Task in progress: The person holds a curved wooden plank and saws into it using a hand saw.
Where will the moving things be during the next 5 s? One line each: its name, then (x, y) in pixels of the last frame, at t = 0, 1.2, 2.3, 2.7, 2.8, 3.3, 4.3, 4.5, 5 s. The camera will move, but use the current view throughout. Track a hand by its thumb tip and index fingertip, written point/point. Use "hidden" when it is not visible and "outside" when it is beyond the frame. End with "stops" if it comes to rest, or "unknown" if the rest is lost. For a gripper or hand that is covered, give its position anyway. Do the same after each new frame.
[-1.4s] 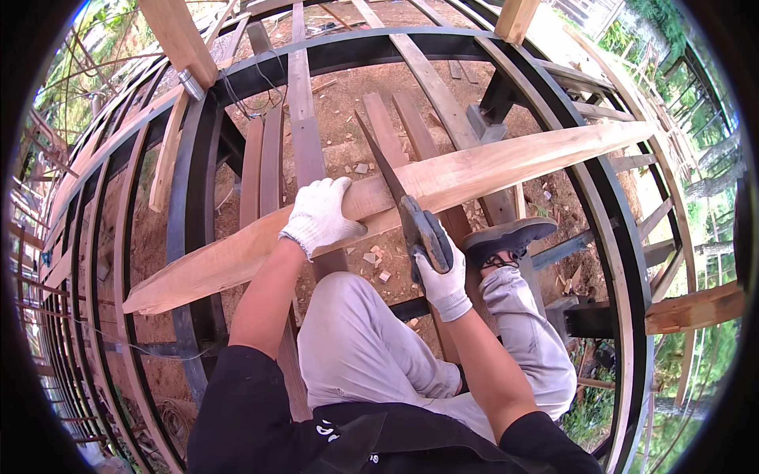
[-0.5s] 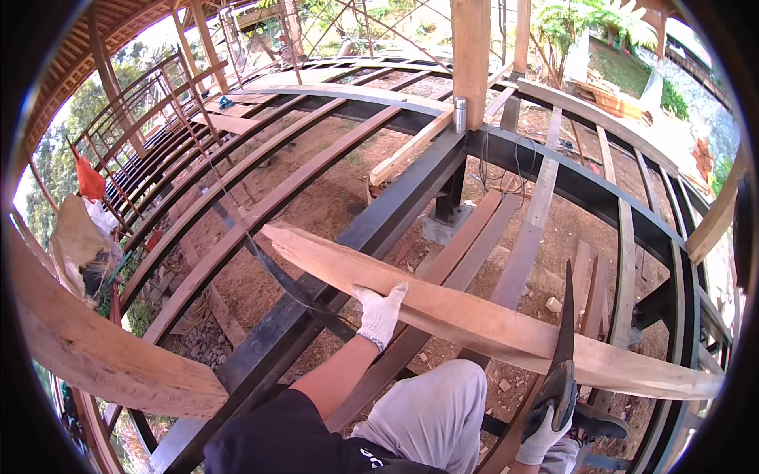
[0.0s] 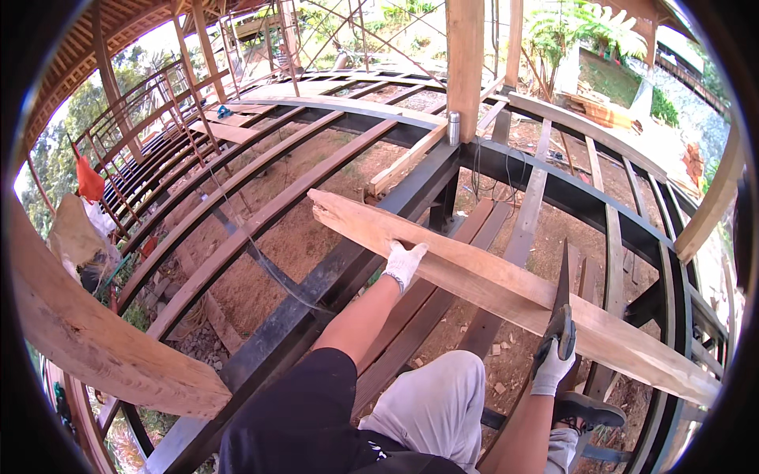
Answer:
left hand: (424, 245)/(392, 240) (503, 267)/(496, 248) stops

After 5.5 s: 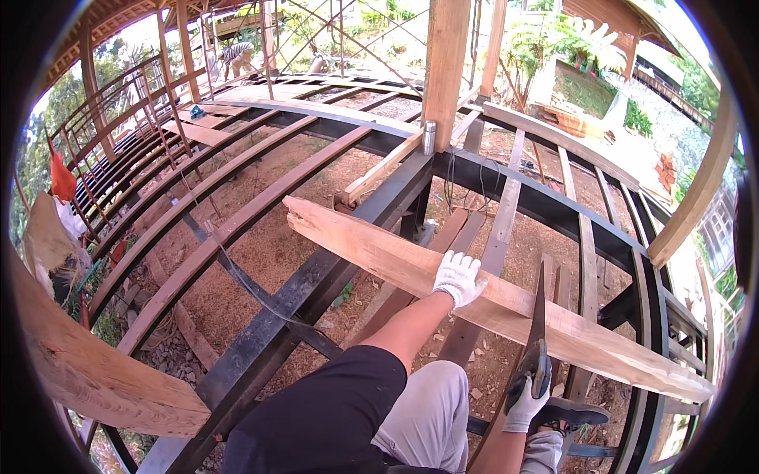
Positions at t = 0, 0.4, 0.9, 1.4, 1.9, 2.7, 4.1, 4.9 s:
hand saw: (536, 338) (545, 392) (545, 393) (544, 389) stops
right hand: (528, 376)/(545, 363) (525, 436)/(544, 426) (517, 434)/(544, 423) (514, 434)/(540, 422) (519, 436)/(539, 425) (517, 439)/(538, 428) (514, 437)/(542, 425) (516, 435)/(544, 423)

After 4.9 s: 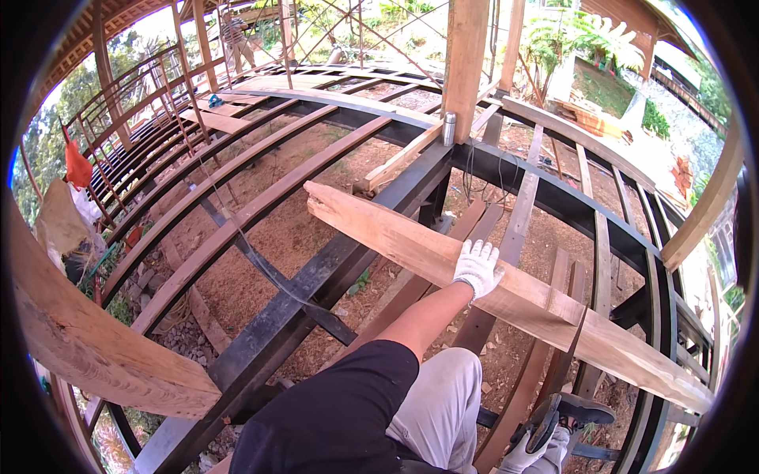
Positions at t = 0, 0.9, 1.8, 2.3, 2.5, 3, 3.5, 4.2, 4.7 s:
hand saw: (561, 383) (557, 385) (562, 388) (565, 384) (565, 386) (565, 383) (571, 411) (533, 386) (549, 328)
long curved wooden plank: hidden (505, 293) (507, 294) (507, 294) (508, 297) (531, 295) (547, 312) (535, 307) (535, 306)
right hand: (525, 429)/(554, 418) (526, 431)/(551, 420) (536, 431)/(554, 426) (548, 428)/(564, 418) (548, 427)/(559, 419) (538, 433)/(550, 428) (538, 456)/(554, 450) (505, 440)/(534, 424) (531, 359)/(553, 348)

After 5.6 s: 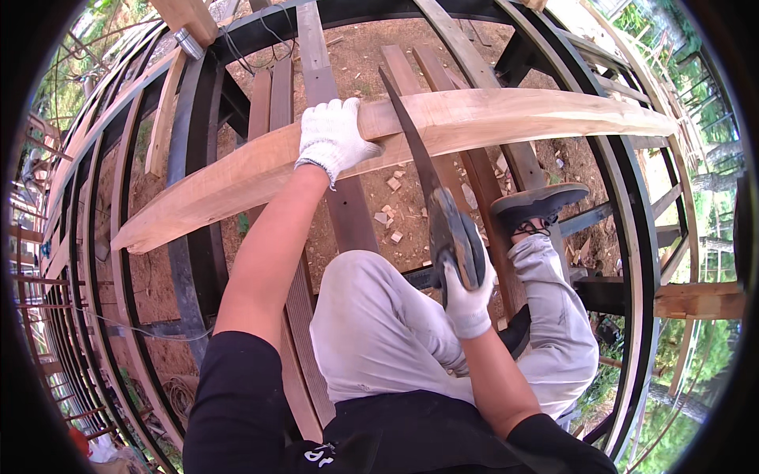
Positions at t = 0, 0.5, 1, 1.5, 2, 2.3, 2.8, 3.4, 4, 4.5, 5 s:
hand saw: (435, 196) (404, 134) (429, 122) (445, 194) (446, 200) (419, 133) (442, 214) (452, 233) (456, 243) (440, 204) (418, 132)
long curved wooden plank: (394, 130) (377, 128) (325, 146) (313, 155) (386, 131) (393, 135) (392, 134) (393, 132) (394, 130) (388, 128) (394, 132)
left hand: (376, 147)/(355, 103) (365, 146)/(341, 104) (389, 151)/(363, 114) (376, 152)/(351, 120) (383, 142)/(361, 100) (387, 152)/(366, 101) (387, 150)/(363, 107) (384, 148)/(362, 105) (386, 145)/(363, 102) (383, 140)/(360, 106) (390, 146)/(367, 109)
right hand: (442, 264)/(463, 223) (414, 183)/(431, 154) (454, 172)/(461, 156) (468, 268)/(485, 239) (462, 285)/(473, 249) (429, 182)/(443, 149) (458, 298)/(470, 256) (467, 316)/(486, 273) (465, 325)/(490, 279) (451, 280)/(465, 242) (425, 180)/(444, 151)

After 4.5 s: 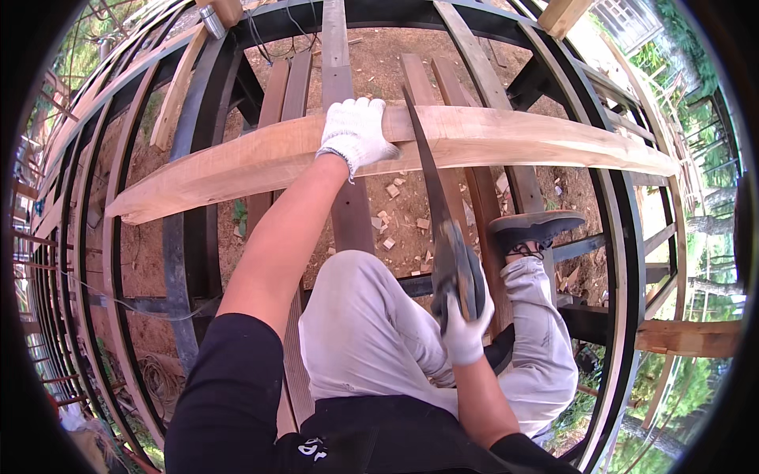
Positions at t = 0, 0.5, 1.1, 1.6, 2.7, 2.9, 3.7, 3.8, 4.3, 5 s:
hand saw: (442, 219) (431, 146) (425, 132) (431, 122) (448, 218) (415, 134) (434, 221) (441, 280) (426, 127) (427, 141)
long curved wooden plank: (401, 139) (406, 143) (396, 145) (404, 145) (407, 144) (414, 134) (434, 140) (430, 139) (395, 145) (394, 155)
left hand: (395, 149)/(377, 114) (401, 157)/(384, 117) (398, 157)/(383, 120) (409, 158)/(390, 119) (398, 158)/(386, 124) (392, 155)/(378, 111) (386, 156)/(379, 108) (385, 155)/(380, 106) (391, 140)/(376, 100) (254, 141)/(240, 159)
right hand: (444, 293)/(462, 258) (431, 194)/(452, 169) (429, 177)/(441, 150) (431, 167)/(450, 141) (452, 289)/(471, 257) (405, 159)/(429, 135) (421, 274)/(449, 237) (435, 338)/(465, 296) (428, 168)/(444, 140) (430, 189)/(448, 157)

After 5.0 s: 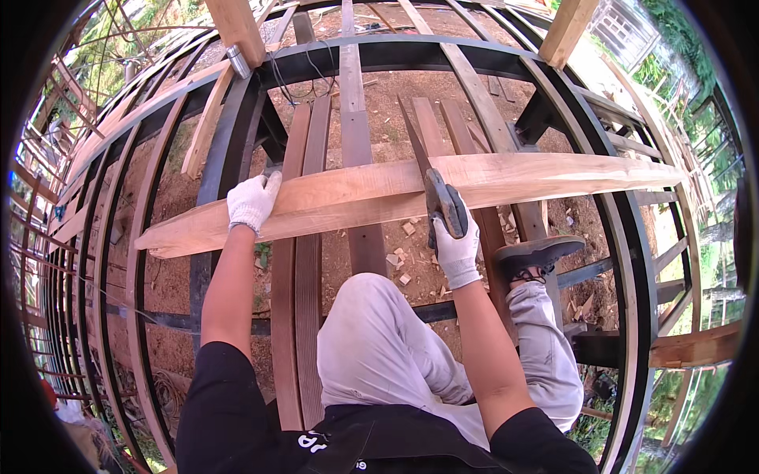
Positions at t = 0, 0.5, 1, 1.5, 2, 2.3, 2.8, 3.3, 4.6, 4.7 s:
hand saw: (431, 175) (433, 182) (438, 216) (457, 284) (455, 276) (440, 184) (450, 257) (459, 291) (447, 263) (442, 238)
left hand: (279, 175)/(265, 191) (406, 199)/(389, 158) (403, 205)/(388, 167) (400, 203)/(383, 166) (402, 201)/(388, 166) (411, 202)/(397, 166) (401, 203)/(387, 166) stops
right hand: (434, 218)/(449, 189) (437, 227)/(453, 199) (443, 273)/(457, 246) (467, 359)/(486, 324) (461, 352)/(474, 322) (445, 229)/(460, 203) (457, 327)/(470, 297) (467, 367)/(487, 331) (460, 322)/(476, 289) (455, 295)/(468, 263)

